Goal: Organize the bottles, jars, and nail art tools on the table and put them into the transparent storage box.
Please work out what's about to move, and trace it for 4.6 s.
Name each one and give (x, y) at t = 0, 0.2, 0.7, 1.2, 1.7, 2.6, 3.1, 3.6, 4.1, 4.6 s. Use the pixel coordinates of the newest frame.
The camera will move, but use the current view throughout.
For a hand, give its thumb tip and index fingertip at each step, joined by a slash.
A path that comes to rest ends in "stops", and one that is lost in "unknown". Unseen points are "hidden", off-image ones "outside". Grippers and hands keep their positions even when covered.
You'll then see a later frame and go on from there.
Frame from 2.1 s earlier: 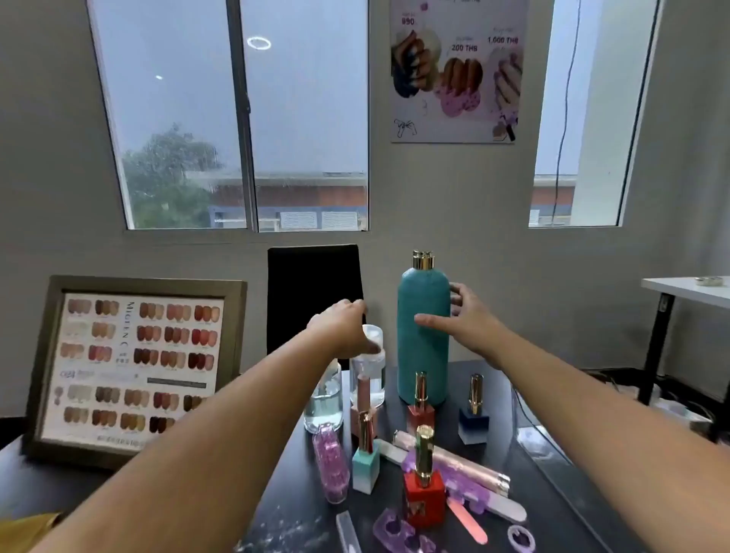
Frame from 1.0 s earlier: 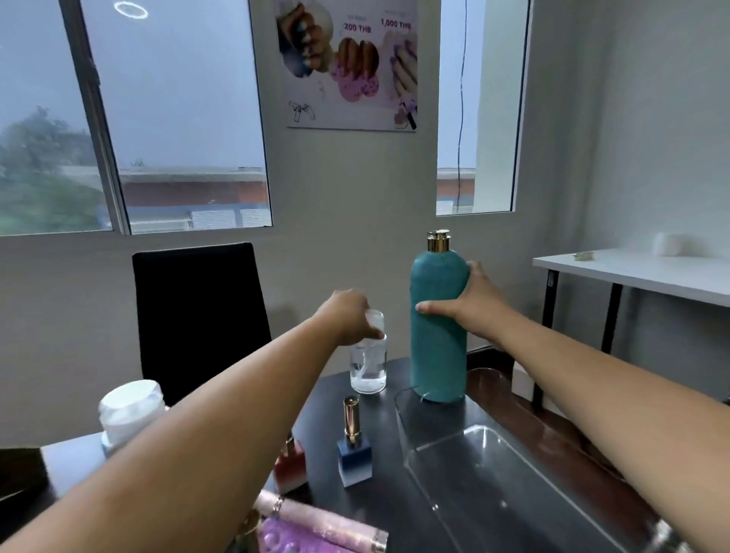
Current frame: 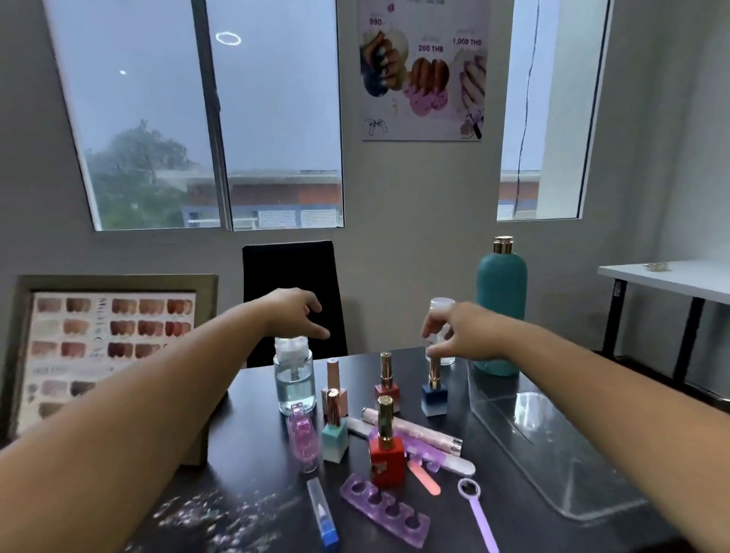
pump bottle of pale blue liquid: (294, 376) (293, 376) (377, 331) (403, 340) stops
navy nail polish bottle: (435, 395) (434, 395) (457, 348) (468, 363) stops
dark red ombre nail polish bottle: (387, 391) (387, 391) (387, 391) (387, 391) (387, 391) (416, 369) (441, 361) stops
peach nail polish bottle: (334, 390) (334, 390) (334, 390) (334, 390) (334, 390) (368, 367) (415, 364) stops
mint green nail polish bottle: (334, 437) (334, 437) (334, 437) (334, 437) (334, 437) (334, 437) (334, 437) (334, 437) (334, 437) (336, 416)
bright red nail polish bottle: (387, 454) (387, 454) (387, 454) (387, 454) (387, 454) (387, 454) (387, 454) (387, 454) (387, 453) (389, 425)
left hand: (330, 334)/(320, 309) (310, 356)/(310, 330) (392, 319)/(384, 294) (418, 324)/(412, 296) (367, 326)/(362, 301) (380, 344)/(374, 337) (424, 344)/(418, 335) (395, 322)/(387, 312) (342, 379)/(337, 367) (341, 372)/(334, 372)
right hand: (423, 352)/(420, 336) (434, 373)/(425, 363) (458, 325)/(451, 323) (474, 335)/(461, 337) (411, 335)/(403, 321) (418, 339)/(414, 340) (440, 335)/(435, 333) (433, 320)/(428, 316) (375, 390)/(375, 384) (388, 382)/(387, 374)

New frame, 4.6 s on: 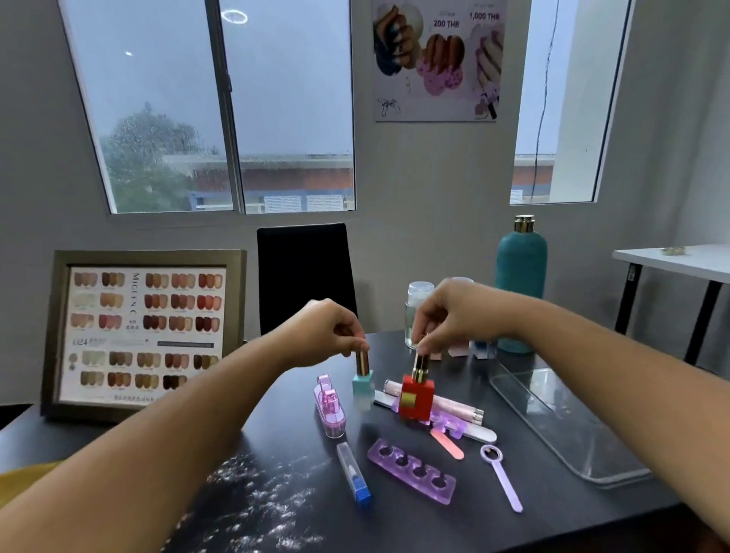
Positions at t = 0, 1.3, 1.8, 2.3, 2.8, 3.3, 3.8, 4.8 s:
mint green nail polish bottle: (363, 385) (404, 341) stops
bright red nail polish bottle: (416, 393) (476, 346) stops
pink translucent nail brush: (328, 406) (328, 406) (328, 406) (334, 397) (419, 322) (563, 337) (543, 367) (525, 370)
shiny pale pink tube: (440, 404) (440, 404) (440, 404) (434, 401) (527, 335) (632, 373) (626, 414) (640, 423)
purple toe separator: (439, 420) (439, 420) (439, 420) (439, 420) (439, 420) hidden hidden (424, 410)
long white nail file: (435, 417) (435, 417) (435, 417) (435, 417) (435, 417) (435, 417) (435, 417) (455, 425)
left hand: (369, 344)/(362, 344) (404, 307)/(395, 292) (348, 360)/(315, 352) (348, 402)/(318, 396) (414, 338)/(407, 328) (557, 349)/(537, 340) (520, 360)/(521, 354) (402, 408)/(407, 393)
right hand: (416, 352)/(415, 346) (456, 306)/(459, 298) (415, 369)/(419, 364) (414, 407)/(422, 396) (502, 322)/(506, 331) (598, 364)/(614, 364) (594, 411)/(608, 392) (450, 435)/(460, 417)

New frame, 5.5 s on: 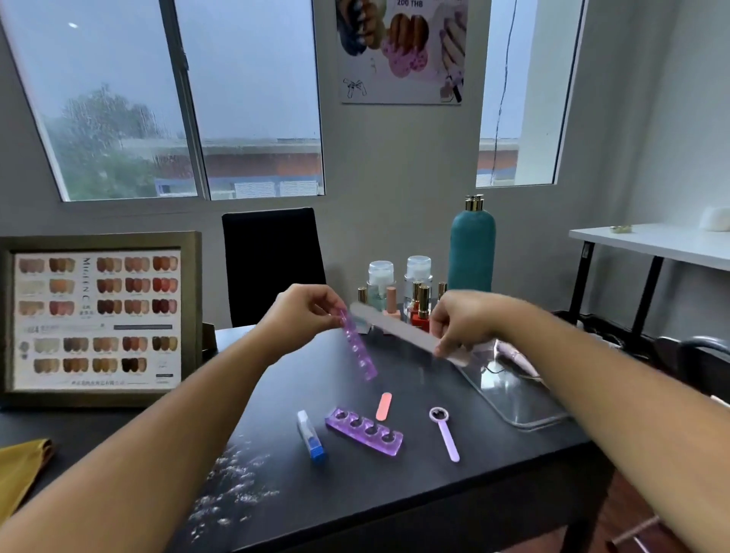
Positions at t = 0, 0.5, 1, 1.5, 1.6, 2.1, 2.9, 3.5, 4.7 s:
purple toe separator: (358, 344) (497, 327) (482, 348) (479, 364) stops
long white nail file: (408, 333) (530, 316) (528, 354) (531, 364) stops
purple toe separator: (364, 430) (364, 430) (364, 430) (364, 430) (364, 430) (370, 430) (438, 306) (497, 359) hidden
lilac tool with round head: (445, 433) (445, 433) (445, 433) (445, 433) (445, 433) (443, 432) (502, 313) (517, 366) hidden
left hand: (343, 323)/(343, 316) (469, 310)/(470, 303) (465, 338)/(465, 323) (423, 315)/(424, 308) (399, 321)/(401, 315) (351, 436)/(360, 415) (415, 308)/(419, 302) (486, 357)/(498, 347) (304, 438)/(326, 415)
right hand: (436, 356)/(437, 347) (548, 351)/(552, 338) (535, 375)/(539, 369) (488, 329)/(488, 325) (461, 343)/(459, 337) (450, 427)/(429, 425) (514, 327)/(515, 327) (535, 376)/(535, 373) (377, 413)/(372, 407)

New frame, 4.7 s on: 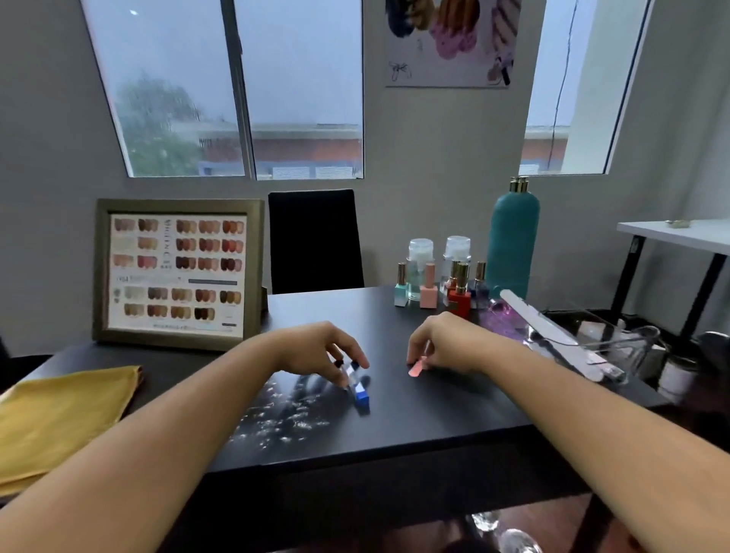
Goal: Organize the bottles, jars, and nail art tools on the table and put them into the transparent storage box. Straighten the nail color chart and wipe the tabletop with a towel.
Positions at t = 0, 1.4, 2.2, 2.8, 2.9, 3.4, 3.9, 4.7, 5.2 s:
small coral nail file: (419, 366) (580, 373) hidden hidden hidden hidden hidden hidden hidden
slim clear tube with blue cap: (355, 381) (552, 351) (546, 359) hidden hidden hidden hidden hidden hidden
framed nail color chart: (178, 274) (178, 274) (178, 274) (178, 274) (199, 280) (202, 279) (196, 280) (194, 282) (201, 284)
left hand: (348, 386)/(368, 369) (531, 335)/(538, 323) (279, 365)/(281, 352) (112, 326)/(72, 300) (117, 322)/(87, 299) (109, 318)/(100, 298) (97, 329)/(84, 308) (95, 336)/(83, 313) (94, 338)/(77, 308)
right hand: (414, 372)/(409, 367) (577, 341)/(571, 337) (368, 326)/(365, 330) (248, 309)/(266, 293) (245, 312)/(257, 302) (251, 316)/(256, 308) (261, 313)/(265, 301) (264, 322)/(262, 313) (274, 285)/(271, 296)

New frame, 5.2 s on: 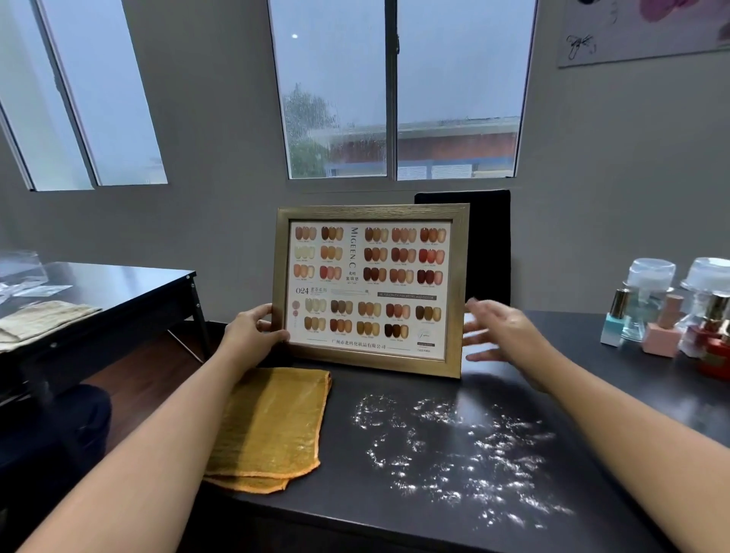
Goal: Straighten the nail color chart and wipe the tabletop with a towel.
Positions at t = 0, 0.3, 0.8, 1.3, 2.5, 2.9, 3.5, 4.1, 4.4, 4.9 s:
framed nail color chart: (368, 288) (367, 292) (363, 291) (362, 286) (363, 283) (353, 283) stops
yellow towel: (269, 426) (269, 426) (269, 426) (269, 426) (269, 426) (269, 426) (269, 426) (269, 426) (263, 424) (318, 402)
left hand: (286, 333)/(273, 302) (284, 335)/(278, 305) (283, 336)/(284, 309) (283, 336)/(275, 307) (270, 333)/(272, 304) (258, 333)/(260, 304) (266, 332)/(256, 302) (247, 388)/(219, 362) (245, 390)/(215, 384) (293, 344)/(281, 345)
right hand: (465, 304)/(456, 314) (446, 307)/(434, 300) (453, 309)/(447, 316) (461, 316)/(456, 316) (444, 339)/(443, 331) (433, 340)/(432, 333) (433, 343)/(436, 334) (349, 376)/(354, 368) (298, 390)/(320, 366) (355, 345)/(356, 332)

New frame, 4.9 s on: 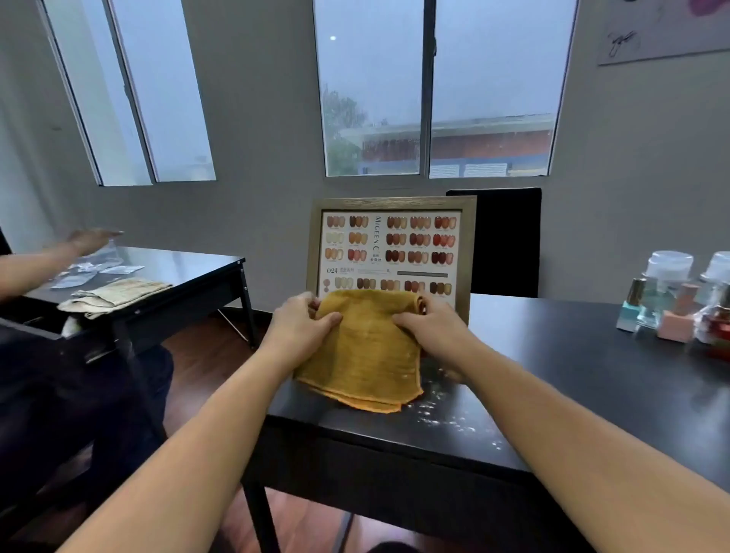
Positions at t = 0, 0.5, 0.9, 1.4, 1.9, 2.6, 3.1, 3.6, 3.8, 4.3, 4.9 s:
yellow towel: (363, 348) (582, 398) (595, 413) (558, 417) (534, 417) (516, 412) (494, 394) (463, 382) (419, 374) (483, 393) (450, 412)
left hand: (340, 309)/(329, 310) (527, 370)/(509, 363) (401, 361)/(389, 351) (382, 361)/(375, 348) (383, 361)/(375, 348) (385, 364)/(375, 350) (384, 362)/(375, 349) (351, 358)/(354, 351) (344, 355)/(350, 350) stops
right hand: (391, 312)/(392, 302) (584, 354)/(589, 344) (511, 412)/(515, 372) (517, 393)/(505, 388) (477, 406)/(475, 370) (474, 403)/(458, 374) (445, 384)/(439, 355) (431, 353)/(421, 349) (386, 358)/(378, 347) (474, 363)/(465, 384) (443, 408)/(426, 422)

